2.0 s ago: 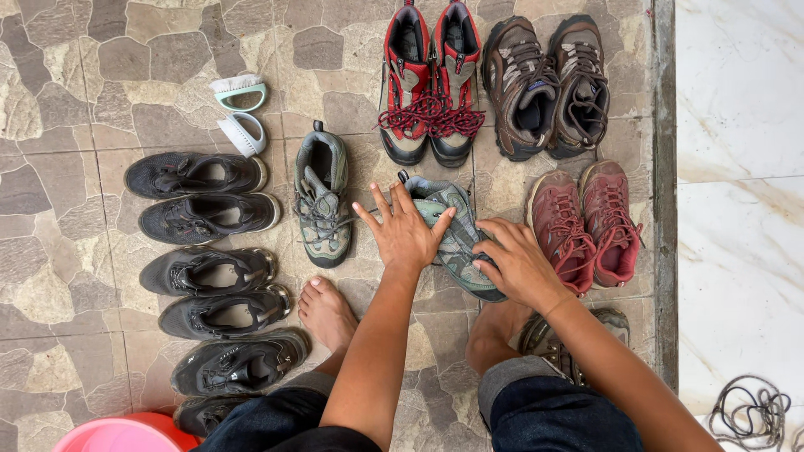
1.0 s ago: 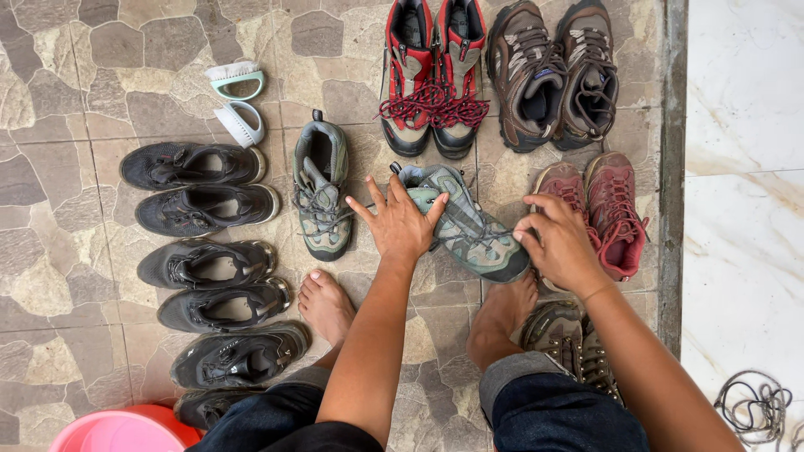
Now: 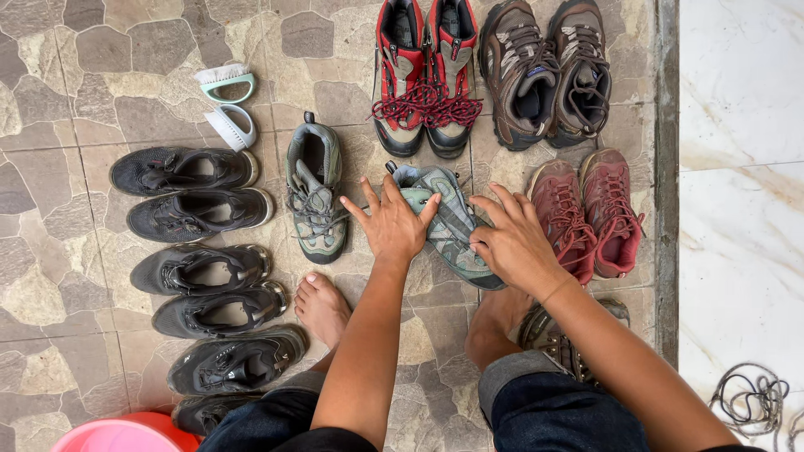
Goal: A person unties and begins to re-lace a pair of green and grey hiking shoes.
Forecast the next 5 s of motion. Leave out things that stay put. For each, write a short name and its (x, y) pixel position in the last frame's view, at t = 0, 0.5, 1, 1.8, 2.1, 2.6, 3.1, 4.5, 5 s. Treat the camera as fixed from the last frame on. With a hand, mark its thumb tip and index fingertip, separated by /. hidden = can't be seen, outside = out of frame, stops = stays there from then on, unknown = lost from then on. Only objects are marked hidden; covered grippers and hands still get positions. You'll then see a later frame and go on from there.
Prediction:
grey shoelace: (462, 236) (489, 234) (471, 236) (465, 239) (464, 237) (458, 233) (484, 226) (475, 218) (467, 225)
right hand: (472, 247)/(477, 243) (522, 211)/(519, 203) (494, 253)/(500, 251) (476, 254)/(477, 252) (479, 255)/(485, 251) (470, 241)/(470, 235) (507, 227)/(517, 226) (494, 234)/(502, 233) (477, 236)/(480, 232)

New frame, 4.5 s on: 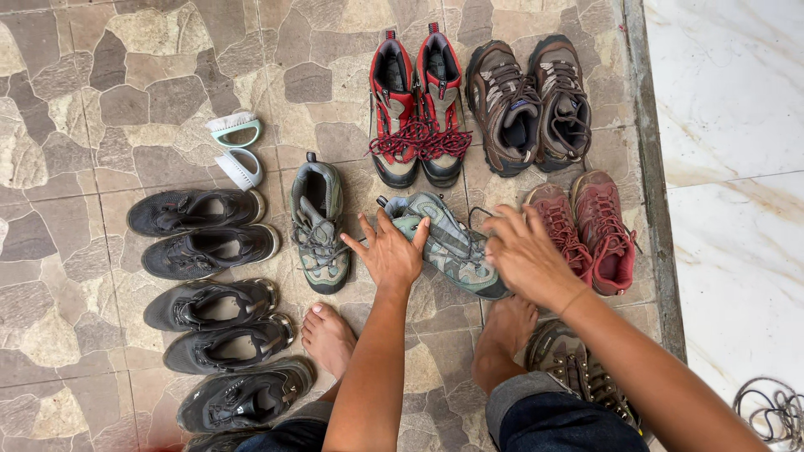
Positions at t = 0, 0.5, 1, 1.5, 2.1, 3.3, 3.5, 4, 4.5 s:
grey shoelace: (471, 245) (463, 252) (510, 221) (475, 263) (432, 278) (412, 249) (412, 247) (413, 244) (423, 242)
left hand: (429, 218)/(380, 211) (430, 218)/(380, 211) (417, 218)/(373, 214) (430, 224)/(382, 212) (437, 227)/(388, 210) (465, 244)/(438, 206) (463, 244)/(434, 206) stops
right hand: (490, 259)/(498, 258) (474, 262)/(477, 258) (591, 224)/(586, 213) (494, 268)/(506, 271) (464, 237)/(455, 223) (476, 228)/(477, 218) (477, 225)/(479, 218) (485, 218)/(487, 219) (475, 223)/(478, 218)

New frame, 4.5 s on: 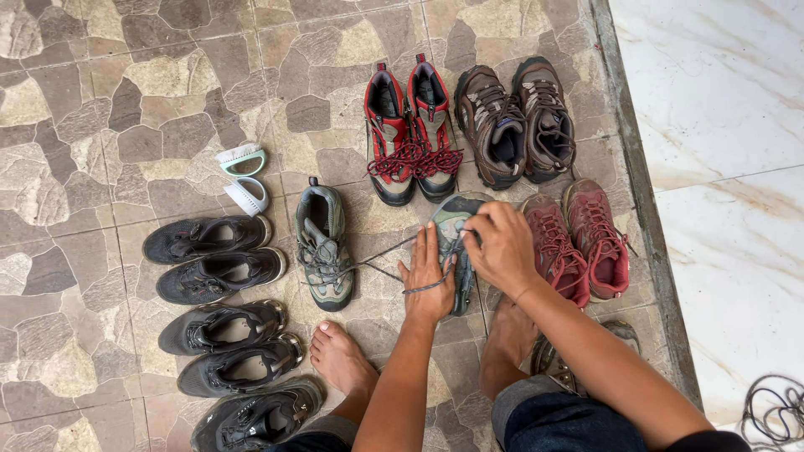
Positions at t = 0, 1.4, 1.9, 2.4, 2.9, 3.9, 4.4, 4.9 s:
grey shoelace: (421, 255) (425, 254) (422, 257) (436, 251) (429, 253) (439, 244) stops
left hand: (454, 257)/(430, 224) (452, 257)/(439, 224) stops
right hand: (468, 234)/(471, 230) (462, 231)/(458, 229) (466, 238)/(466, 232) (491, 214)/(491, 205) (468, 236)/(476, 229) (496, 214)/(494, 201) (481, 226)/(483, 228) (470, 235)/(467, 225)

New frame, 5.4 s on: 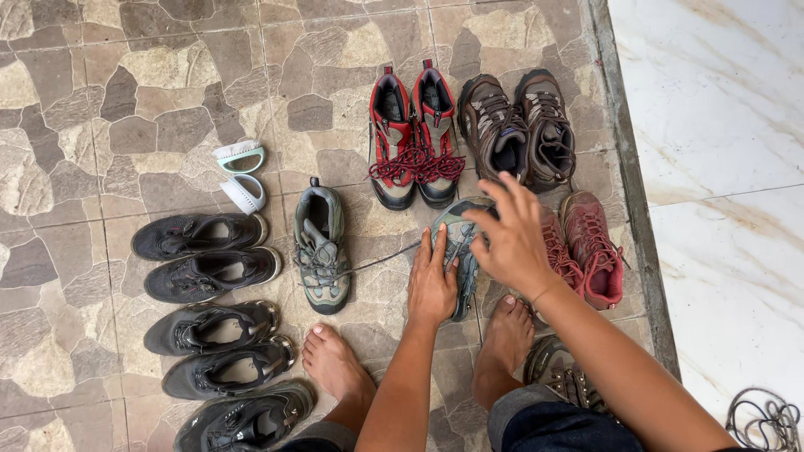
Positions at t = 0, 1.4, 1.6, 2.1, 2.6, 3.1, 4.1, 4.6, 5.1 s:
grey shoelace: (455, 242) (456, 234) (460, 245) (463, 229) (429, 221) (451, 238) stops
left hand: (456, 260)/(443, 225) (455, 260)/(444, 225) (456, 259)/(446, 224) (458, 261)/(449, 227) (457, 260)/(445, 228) (470, 272)/(441, 226) (477, 281)/(461, 249) (465, 300)/(470, 271) (464, 302)/(473, 273)
right hand: (480, 232)/(468, 223) (471, 200)/(465, 161) (484, 252)/(485, 245) (469, 178)/(469, 178) (457, 218)/(450, 217) (476, 245)/(480, 242) (491, 243)/(493, 233) (489, 250)/(493, 242) (490, 245)/(490, 241)

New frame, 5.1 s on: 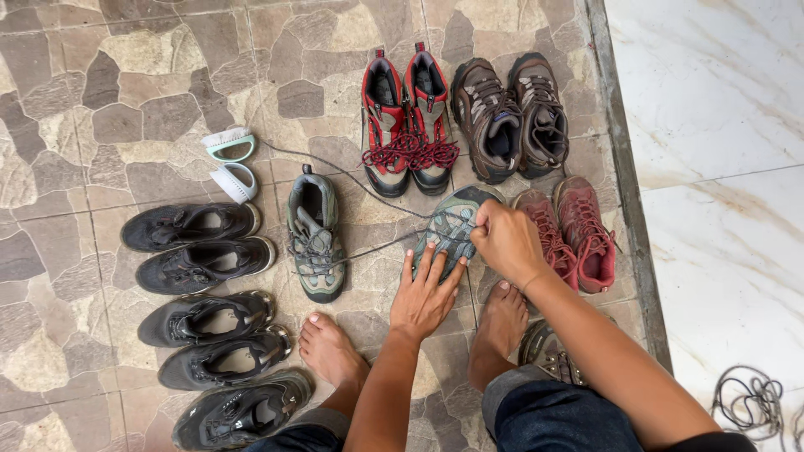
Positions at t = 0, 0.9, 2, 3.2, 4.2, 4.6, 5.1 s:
right hand: (483, 230)/(483, 226) (477, 225)/(493, 220) (479, 229)/(490, 213) (508, 208)/(503, 207) (498, 207)/(500, 201) (474, 220)/(472, 218) (471, 222)/(471, 219)

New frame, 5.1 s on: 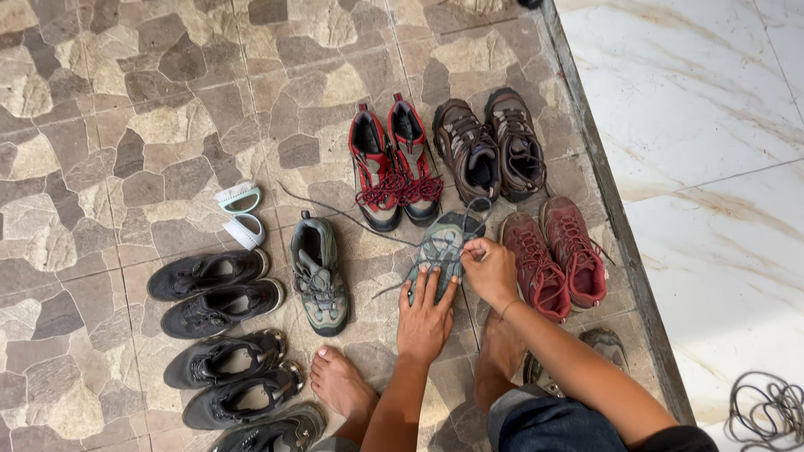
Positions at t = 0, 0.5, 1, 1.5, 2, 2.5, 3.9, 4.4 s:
right hand: (463, 252)/(463, 248) (482, 248)/(488, 241) (468, 254)/(468, 254) (466, 246)/(470, 247) (466, 252)/(465, 251) (472, 253)/(474, 250) (463, 247)/(468, 243) (486, 217)/(488, 213)

